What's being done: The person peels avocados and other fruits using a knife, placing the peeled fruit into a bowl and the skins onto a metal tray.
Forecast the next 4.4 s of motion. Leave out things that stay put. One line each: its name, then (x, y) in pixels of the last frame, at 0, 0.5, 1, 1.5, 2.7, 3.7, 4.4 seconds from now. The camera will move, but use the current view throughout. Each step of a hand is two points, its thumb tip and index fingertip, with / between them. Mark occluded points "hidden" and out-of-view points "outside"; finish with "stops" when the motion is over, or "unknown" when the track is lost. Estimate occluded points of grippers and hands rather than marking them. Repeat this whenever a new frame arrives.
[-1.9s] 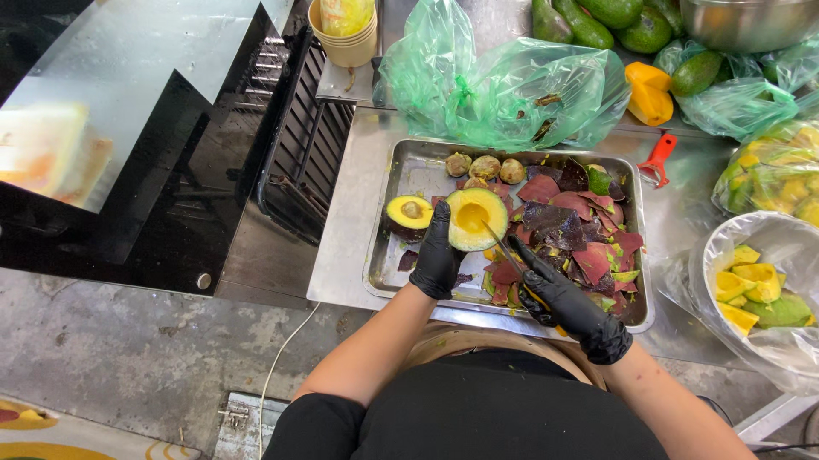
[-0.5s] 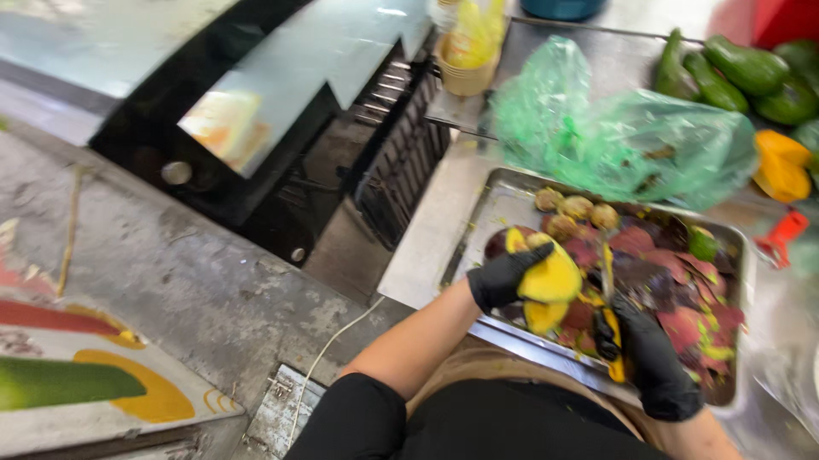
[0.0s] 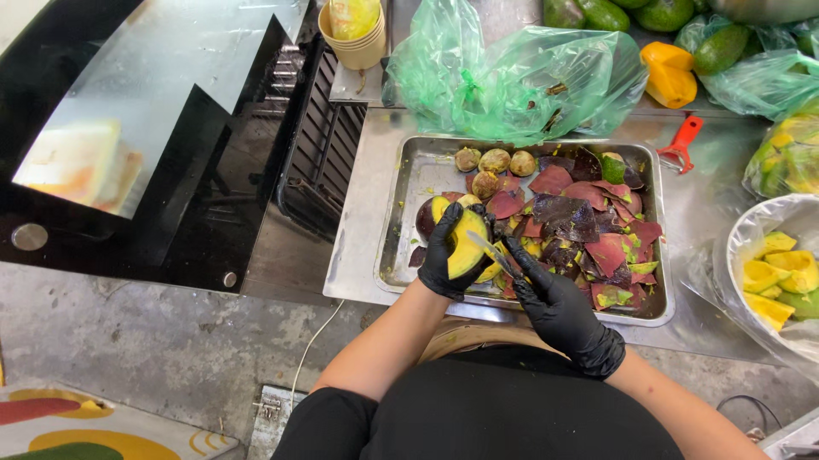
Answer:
yellow-handled knife: (504, 264) (494, 277) (505, 258) (497, 262) (499, 248) (581, 265) (596, 266)
pitless avocado piece: (467, 245) (461, 245) (477, 259) (470, 250) (477, 254) (497, 248) (494, 226)
left hand: (457, 205)/(473, 204) (445, 207)/(473, 208) (461, 216)/(478, 213) (455, 211)/(468, 209) (469, 217)/(491, 222) (476, 226)/(497, 234) (477, 243)/(498, 207)
right hand: (515, 286)/(510, 243) (504, 297)/(497, 253) (509, 276)/(506, 234) (505, 279)/(500, 238) (507, 263)/(499, 229) (569, 251)/(561, 219) (593, 243)/(573, 221)

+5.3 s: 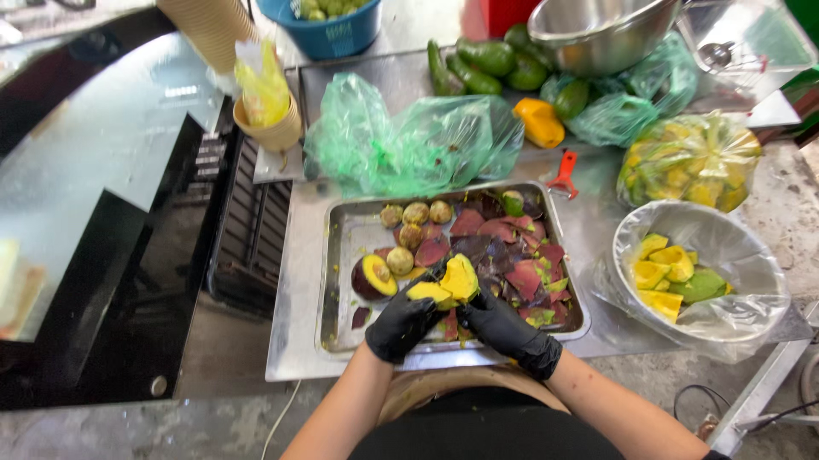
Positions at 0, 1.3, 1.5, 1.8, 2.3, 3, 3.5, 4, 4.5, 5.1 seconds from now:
yellow-handled knife: hidden (601, 335) (591, 329) (614, 322) (656, 309) (756, 309) (640, 311) (550, 312) (563, 340) (502, 282)
pitless avocado piece: (430, 294) (536, 263) (536, 267) (529, 271) (593, 269) (638, 283) stops
pitless avocado piece: (459, 277) hidden hidden hidden hidden hidden hidden (444, 269) (445, 256) (473, 260)
left hand: (436, 305)/(448, 269) (526, 242)/(541, 232) (527, 244)/(541, 236) (520, 239)/(541, 240) (604, 236)/(622, 241) (617, 208)/(601, 179) (402, 326)/(391, 297) (454, 274)/(433, 263) (446, 261)/(447, 262) (464, 246)/(482, 241)
right hand: (461, 306)/(456, 301) (591, 307)/(579, 270) (583, 304)/(574, 267) (574, 297)/(566, 264) (664, 296)/(641, 282) (762, 293)/(740, 296) (535, 282)/(525, 267) (550, 302)/(530, 281) (558, 319)/(539, 310) (510, 304)/(506, 272)

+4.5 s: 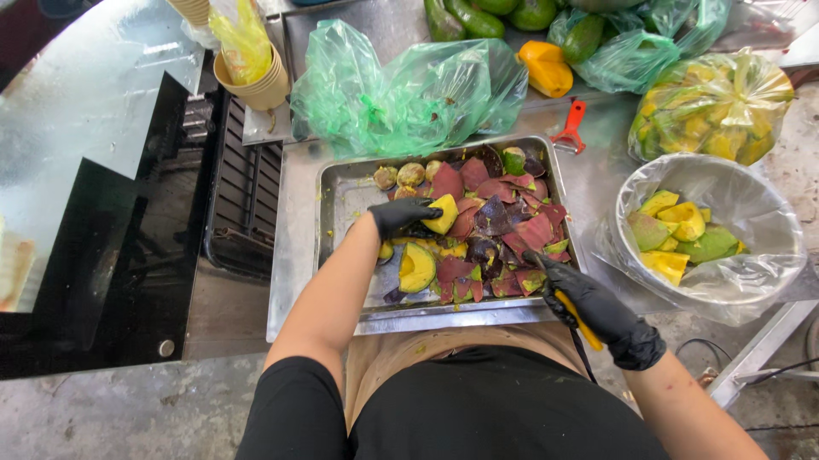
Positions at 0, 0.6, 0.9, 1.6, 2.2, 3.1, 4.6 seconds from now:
yellow-handled knife: (561, 296) (495, 241) (492, 240) (524, 262) (633, 267) outside (416, 224)
pitless avocado piece: (440, 213) (464, 219) (464, 224) (476, 228) (572, 158) hidden hidden
pitless avocado piece: (416, 268) (416, 268) (416, 268) (416, 268) hidden hidden (405, 254)
left hand: (440, 219)/(442, 219) (454, 204)/(474, 197) (446, 213)/(472, 199) (475, 232)/(483, 212) (579, 139)/(593, 138) (762, 168)/(777, 180) (413, 272)/(403, 270)
right hand: (555, 276)/(537, 267) (503, 264)/(499, 231) (501, 262)/(494, 227) (528, 245)/(512, 254) (649, 250)/(642, 279) outside (427, 231)/(423, 235)

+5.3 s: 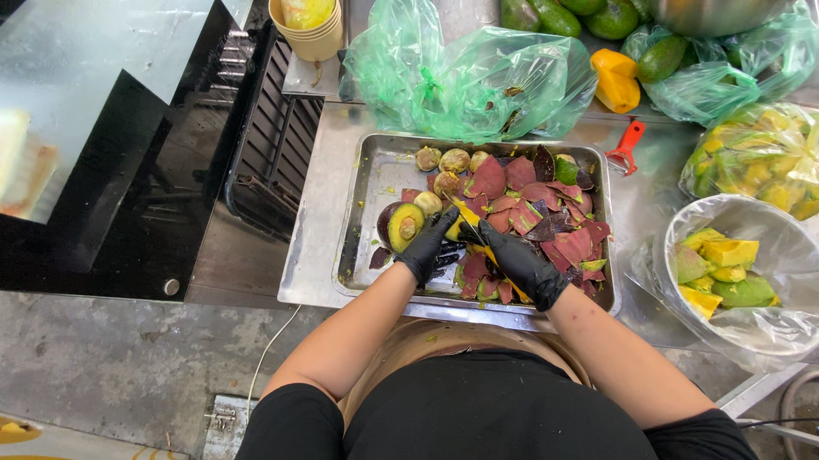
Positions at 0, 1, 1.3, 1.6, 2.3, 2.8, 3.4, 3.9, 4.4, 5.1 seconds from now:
yellow-handled knife: (491, 256) (547, 279) (543, 287) (525, 268) (520, 268) (516, 268) (526, 254) (543, 270) (579, 273) (574, 289)
pitless avocado piece: (463, 222) (458, 234) (467, 232) (485, 207) (481, 243) (451, 223) (490, 207) (488, 226) (485, 229) (720, 267)
pitless avocado piece: hidden hidden hidden hidden (518, 232) (530, 189) stops
left hand: (455, 215)/(453, 216) (467, 231)/(454, 208) (475, 224)/(479, 220) (473, 193)/(488, 180) (461, 211)/(494, 209) (432, 205)/(455, 199) (486, 208)/(492, 188) (519, 233)/(520, 202) (498, 223)/(517, 213) (728, 218)/(695, 151)
right hand: (484, 227)/(471, 243) (557, 286)/(547, 269) (547, 285)/(537, 255) (521, 279)/(523, 241) (511, 253)/(505, 248) (509, 253)/(503, 260) (534, 245)/(527, 221) (551, 249)/(536, 269) (591, 253)/(579, 277) (581, 270)/(575, 294)

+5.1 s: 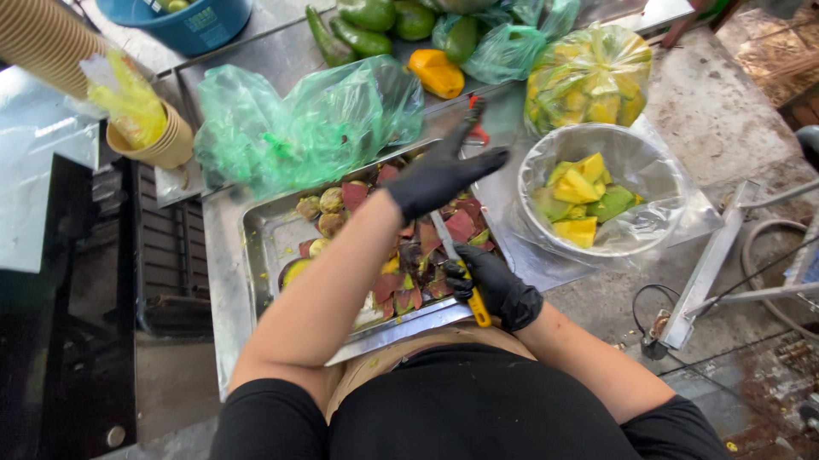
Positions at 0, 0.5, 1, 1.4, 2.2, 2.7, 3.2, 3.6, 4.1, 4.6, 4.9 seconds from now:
yellow-handled knife: (457, 263) (475, 258) (493, 253) (493, 253) (487, 269) (420, 240) (421, 262) (431, 247) (447, 257) (462, 256) (474, 263)
avocado half with pit: (294, 273) (300, 285) (307, 294) (302, 292) (291, 287) stops
pitless avocado piece: (365, 202) (365, 202) (365, 202) (369, 196) (379, 202) (388, 248) (397, 238) (397, 233) (400, 204) (573, 204) (573, 204)
left hand: (501, 160)/(470, 113) (315, 288)/(284, 263) (321, 273)/(304, 251) (367, 214)/(369, 197) (377, 215)/(377, 197) (378, 268)/(382, 229) (383, 243)/(392, 212) (381, 243)/(389, 211) (400, 214)/(413, 178) (438, 205)/(430, 159) (283, 292)/(277, 262)
right hand: (456, 244)/(459, 267) (447, 232)/(447, 208) (481, 235)/(473, 218) (481, 237)/(470, 221) (480, 256)/(467, 242) (436, 264)/(424, 237) (422, 248)/(408, 251) (429, 232)/(419, 237) (437, 235)/(431, 248) (471, 265)/(472, 249) (480, 269)/(469, 254)

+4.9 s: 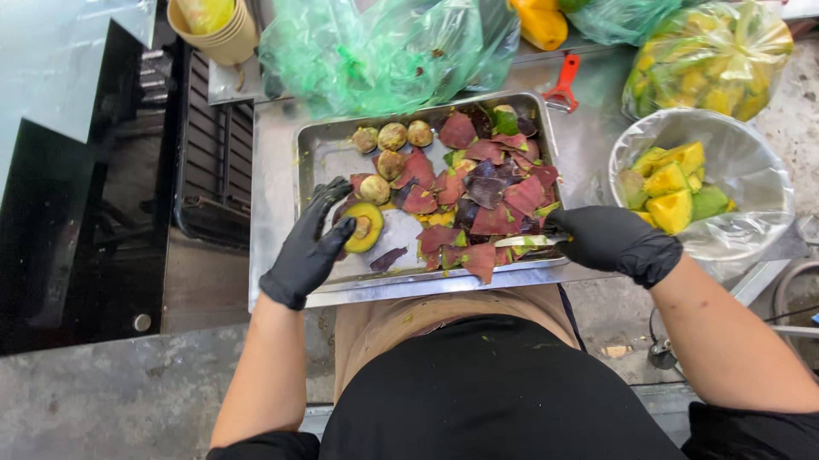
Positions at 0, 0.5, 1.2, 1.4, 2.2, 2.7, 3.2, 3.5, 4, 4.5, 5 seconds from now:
yellow-handled knife: (553, 239) (503, 217) (696, 165) (744, 176) (561, 212) (474, 233) (461, 227) (441, 208) (432, 204) hidden hidden
avocado half with pit: (360, 226) (360, 226) (360, 226) (360, 226) (364, 215) (387, 190) (396, 185) (405, 170) (383, 168) (396, 170) (408, 184)
left hand: (356, 222)/(352, 188) (340, 254)/(332, 217) (340, 246)/(330, 201) (337, 246)/(327, 203) (360, 239)/(369, 186) (400, 226)/(369, 149) (412, 227)/(382, 151) (412, 194)/(393, 152) (391, 180)/(372, 148) (368, 174)/(388, 154) (374, 193)/(400, 167)
right hand: (559, 248)/(548, 228) (521, 227)/(518, 212) (703, 163)/(695, 165) (747, 172)/(742, 174) (573, 222)/(554, 207) (482, 233)/(464, 217) (463, 228)/(444, 199) (442, 208)/(438, 173) (435, 221)/(433, 173) (421, 203)/(431, 151) (440, 207)/(443, 158)

